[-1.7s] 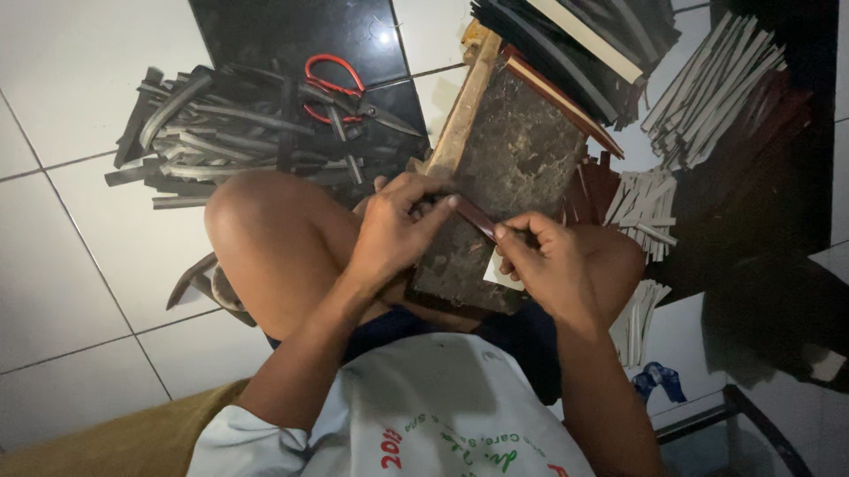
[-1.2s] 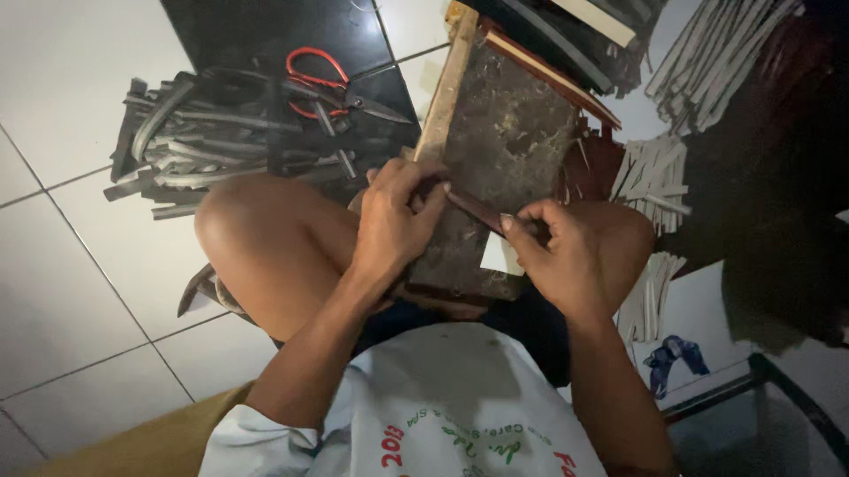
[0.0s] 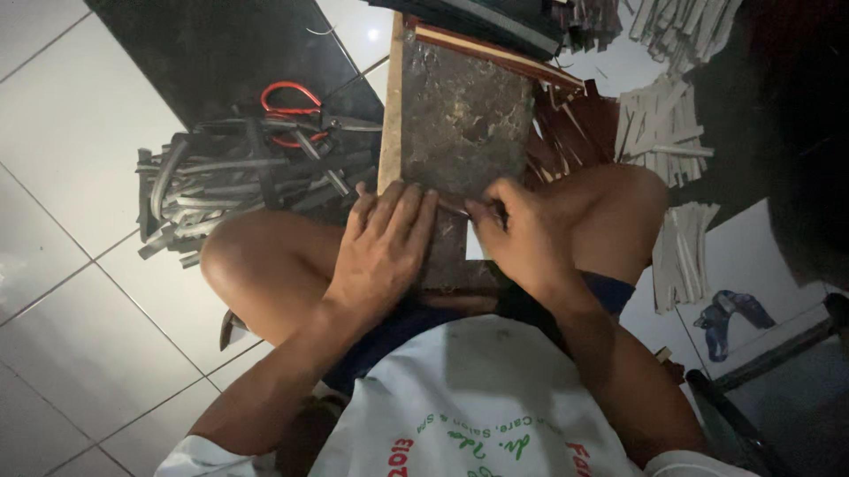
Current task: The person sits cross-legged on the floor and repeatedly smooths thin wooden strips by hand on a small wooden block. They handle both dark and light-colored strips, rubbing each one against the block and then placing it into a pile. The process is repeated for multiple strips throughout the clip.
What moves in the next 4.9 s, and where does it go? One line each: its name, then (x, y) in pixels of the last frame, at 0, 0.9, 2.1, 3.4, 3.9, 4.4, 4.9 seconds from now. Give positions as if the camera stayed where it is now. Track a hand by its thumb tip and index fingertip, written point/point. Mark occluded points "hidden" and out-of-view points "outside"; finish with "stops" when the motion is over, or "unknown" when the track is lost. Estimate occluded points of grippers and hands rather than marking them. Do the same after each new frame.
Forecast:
reddish-brown strip: (458, 204) (452, 200) (432, 198) (428, 196) (432, 195) (489, 181) (528, 242)
left hand: (417, 234)/(427, 190) (422, 232)/(437, 193) (435, 239)/(452, 201) (471, 250)/(488, 212) (475, 247)/(482, 220) (507, 236)/(502, 239) (511, 156)/(514, 167)
right hand: (469, 208)/(486, 205) (489, 213)/(504, 213) (502, 216)/(509, 208) (504, 245)/(506, 223) (502, 228)/(510, 205) (529, 271)/(520, 263) (545, 312)/(537, 308)

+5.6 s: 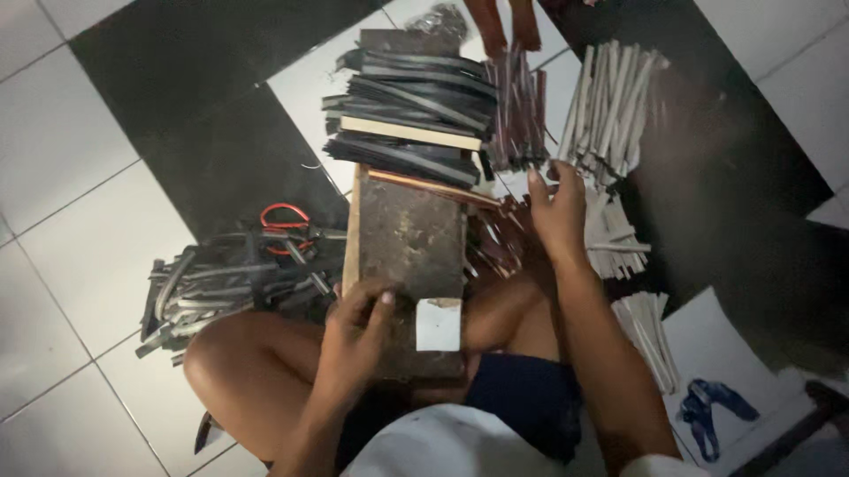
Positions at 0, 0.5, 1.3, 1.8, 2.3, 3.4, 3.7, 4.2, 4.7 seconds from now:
reddish-brown strip with tan underside: (432, 188) (432, 188) (432, 188) (432, 188) (432, 188) (406, 215) (404, 239) (400, 279) (400, 281)
dark gray strip: hidden hidden (410, 245) (410, 289) (420, 283) (424, 284) (421, 285) (393, 287) hidden
left hand: (389, 299)/(397, 292) (357, 213)/(361, 200) (353, 226)/(324, 201) (365, 274)/(353, 254) (364, 280)/(354, 259) (367, 279)/(358, 263) (367, 281)/(360, 268) stops
right hand: (526, 170)/(544, 157) (431, 176)/(434, 153) (430, 176)/(437, 145) (440, 250)/(444, 223) (474, 205)/(487, 180) (415, 226)/(414, 207) (420, 214)/(411, 207) (409, 276)/(412, 274) (407, 278)/(412, 275)

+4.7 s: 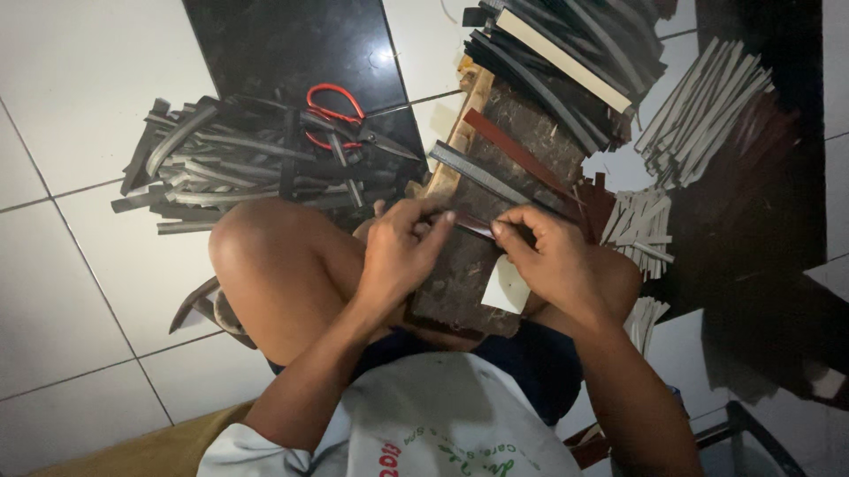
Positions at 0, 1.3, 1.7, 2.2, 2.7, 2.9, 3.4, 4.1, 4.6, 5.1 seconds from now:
reddish-brown strip with tan underside: (478, 227) (514, 239) (512, 240) (536, 245) (539, 245) (537, 245) (524, 243) (525, 240) (517, 238) (529, 292)
left hand: (447, 218)/(442, 202) (443, 258)/(460, 220) (462, 268)/(471, 227) (461, 266)/(481, 230) (484, 274)/(504, 243) (480, 273)/(498, 237) (489, 277)/(511, 240) (501, 288)/(530, 250) (503, 280)/(528, 250) (511, 295)/(509, 294)
right hand: (494, 228)/(494, 224) (507, 243)/(517, 236) (500, 242)/(516, 233) (535, 255)/(537, 251) (532, 255)/(542, 247) (527, 250)/(537, 241) (539, 259)/(542, 251) (536, 257)/(544, 246) (521, 256)/(526, 251) (529, 317)/(521, 315)

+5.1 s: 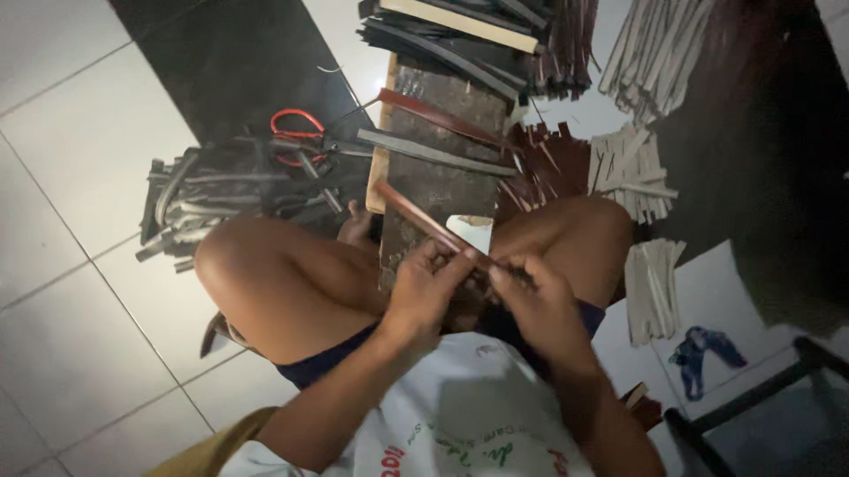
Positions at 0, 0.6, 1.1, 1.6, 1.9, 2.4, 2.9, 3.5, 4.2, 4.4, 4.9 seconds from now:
reddish-brown strip with tan underside: (442, 235) (496, 275) outside hidden hidden hidden hidden hidden hidden hidden hidden
reddish-brown strip: (448, 122) (448, 122) (448, 122) (448, 122) (416, 103) hidden hidden (426, 206) (430, 210) (437, 222) (445, 227)
dark gray strip: (435, 155) (435, 155) (435, 155) (435, 155) (414, 147) (457, 215) (454, 239) (431, 214) hidden hidden hidden
left hand: (468, 254)/(470, 255) (452, 200)/(457, 205) (436, 212)/(445, 199) (371, 194)/(364, 177) (368, 138)/(345, 119) (416, 202)/(416, 192) (411, 202)/(405, 186) (403, 200)/(402, 185) (414, 193)/(400, 181) (411, 196)/(406, 175) (407, 210)/(420, 198)
right hand: (497, 274)/(494, 275) (536, 339)/(533, 341) (637, 104)/(632, 96) (508, 127)/(515, 113) (424, 115)/(429, 87) (530, 193)/(525, 184) (521, 257)/(521, 252) (447, 214)/(452, 211) (449, 221)/(455, 217) (460, 233)/(471, 230) (462, 236)/(477, 235)

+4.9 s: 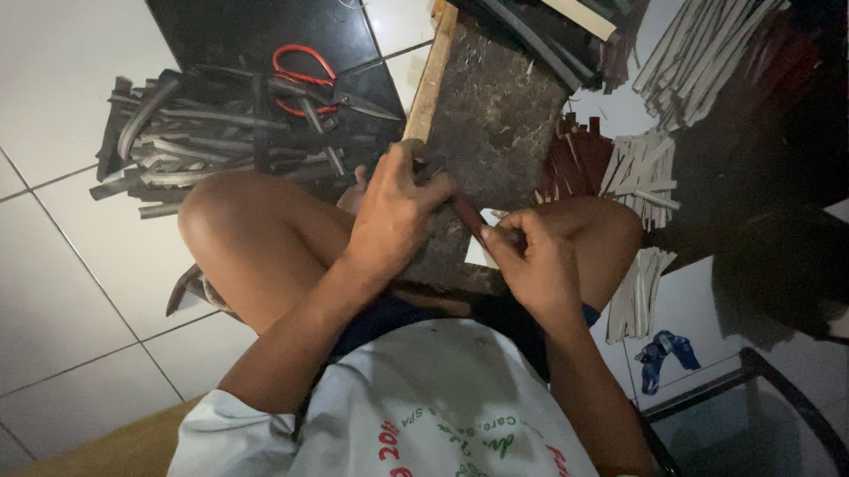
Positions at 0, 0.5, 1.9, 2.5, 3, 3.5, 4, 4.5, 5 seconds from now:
reddish-brown strip: (474, 219) (482, 231) (458, 202) (460, 208) (456, 207) (452, 197) (450, 199) (444, 199) (446, 193)
left hand: (434, 194)/(452, 183) (445, 240)/(460, 204) (430, 223)/(451, 185) (434, 227)/(453, 190) (436, 242)/(458, 207) (454, 262)/(479, 225) (452, 270)/(486, 245) (454, 270)/(485, 248) (444, 268)/(481, 246)
right hand: (487, 230)/(501, 230) (499, 252)/(508, 248) (478, 217)/(487, 207) (496, 251)/(504, 251) (492, 250)/(500, 249) (493, 253)/(502, 247) (512, 265)/(514, 249) (494, 284)/(487, 264) (519, 263)/(522, 242)

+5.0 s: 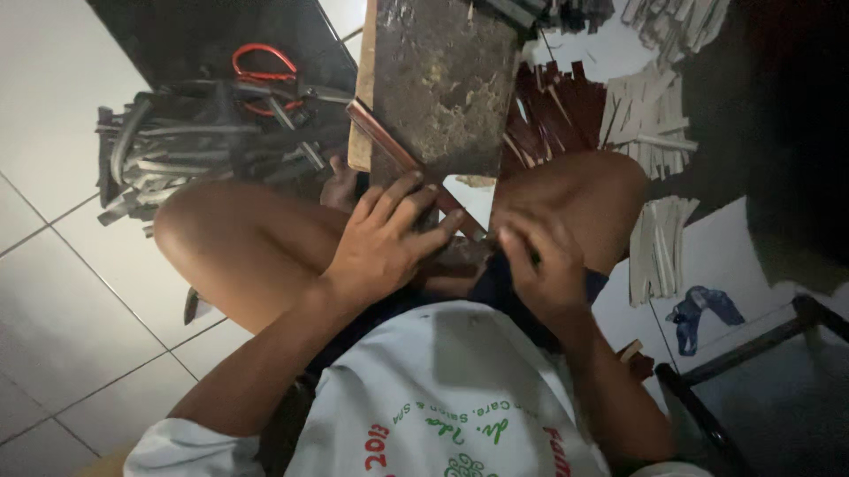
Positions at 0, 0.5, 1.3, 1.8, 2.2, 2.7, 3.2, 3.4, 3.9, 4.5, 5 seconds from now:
reddish-brown strip: (415, 170) (452, 172) (495, 256) (511, 285) (544, 312) (537, 325) (536, 325) (543, 292) (514, 280) (515, 272) (528, 271)
left hand: (423, 248)/(457, 219) (442, 244)/(443, 221) (498, 244)/(475, 269) (489, 255)/(514, 275) (476, 288)/(518, 295) (484, 289)/(506, 289) (477, 288)/(497, 296) (466, 255)/(491, 256) (528, 301)/(528, 279) (505, 276)/(513, 278) (457, 243)/(486, 257)
right hand: (497, 232)/(498, 209) (505, 240)/(505, 234) (524, 315)/(516, 324) (576, 324)/(569, 320) (657, 303)/(652, 274) (680, 294)/(636, 275) (674, 260)/(634, 262) (670, 255)/(637, 256) (628, 259)/(620, 247) (625, 257)/(607, 244) (634, 248)/(624, 228)

